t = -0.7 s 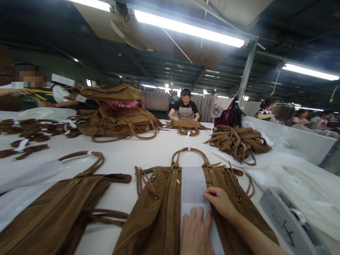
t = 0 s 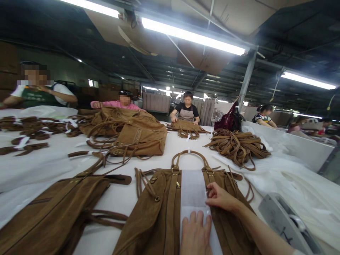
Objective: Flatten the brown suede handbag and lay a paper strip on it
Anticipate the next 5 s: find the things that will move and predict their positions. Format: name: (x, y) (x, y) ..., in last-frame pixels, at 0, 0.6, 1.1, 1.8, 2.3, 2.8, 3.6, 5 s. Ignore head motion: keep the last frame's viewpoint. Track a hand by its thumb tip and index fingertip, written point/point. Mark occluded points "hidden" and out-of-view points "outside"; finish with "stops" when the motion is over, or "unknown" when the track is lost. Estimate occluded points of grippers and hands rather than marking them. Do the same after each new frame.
white paper strip: (194, 205) (194, 205) (194, 205) (194, 205) (194, 206) (194, 205) (196, 201) (196, 216)
left hand: (213, 246)/(210, 217) (211, 241)/(211, 218) (211, 241)/(211, 219) (212, 236)/(210, 219) (212, 245)/(210, 218) (210, 245)/(210, 219) (195, 228)/(198, 221) (197, 249)/(195, 231)
right hand: (205, 200)/(207, 190) (210, 180)/(209, 192) (206, 192)/(209, 195) (205, 188)/(209, 186) (205, 202)/(205, 184) (207, 210)/(206, 186) (260, 194)/(258, 198) outside

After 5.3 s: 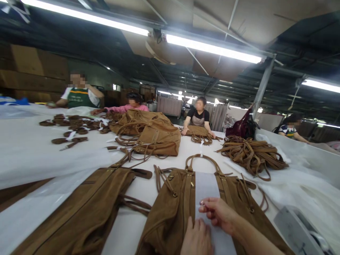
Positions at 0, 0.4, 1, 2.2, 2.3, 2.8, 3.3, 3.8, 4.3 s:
brown suede handbag: (207, 215) (207, 215) (207, 215) (207, 215) (207, 215) (207, 215) (207, 215) (211, 196) (223, 185)
white paper strip: (209, 209) (210, 209) (209, 207) (209, 206) (209, 207) (208, 208) (211, 209) (215, 189) (215, 189)
piece of clear tape: (201, 205) (201, 199) (200, 199) (199, 194) (199, 197) (199, 197) hidden hidden hidden
left hand: (215, 246)/(209, 227) (215, 247)/(209, 229) (214, 250)/(211, 227) (207, 233)/(210, 228) unknown
right hand: (201, 203)/(202, 204) (202, 198)/(201, 200) (201, 197)/(200, 200) (201, 184)/(201, 186) (200, 187)/(200, 184) (200, 191)/(199, 186) (274, 213)/(266, 212) (292, 240)/(276, 232) (283, 222)/(270, 225)

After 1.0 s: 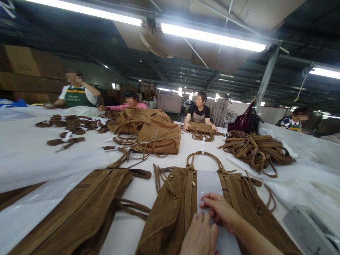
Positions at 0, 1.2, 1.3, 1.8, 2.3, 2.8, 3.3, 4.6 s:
brown suede handbag: (210, 214) (210, 214) (210, 214) (210, 214) (210, 214) (214, 197) (228, 186) (227, 196)
white paper strip: (212, 209) (212, 207) (211, 208) (210, 208) (214, 211) (218, 190) stops
left hand: outside/(215, 230) (211, 236)/(214, 230) unknown
right hand: (203, 198)/(202, 201) (203, 184)/(203, 185) (201, 187)/(202, 183) (202, 191)/(201, 185) (287, 218)/(276, 216) (306, 246)/(287, 235) (297, 227)/(281, 230) outside/(309, 250)

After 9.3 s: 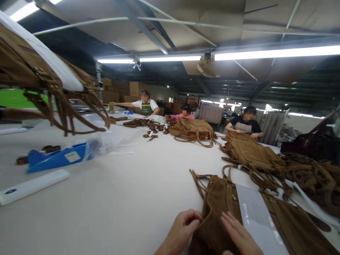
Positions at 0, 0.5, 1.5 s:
left hand: (200, 226)/(205, 228) (208, 242)/(217, 229) (219, 194)/(226, 201)

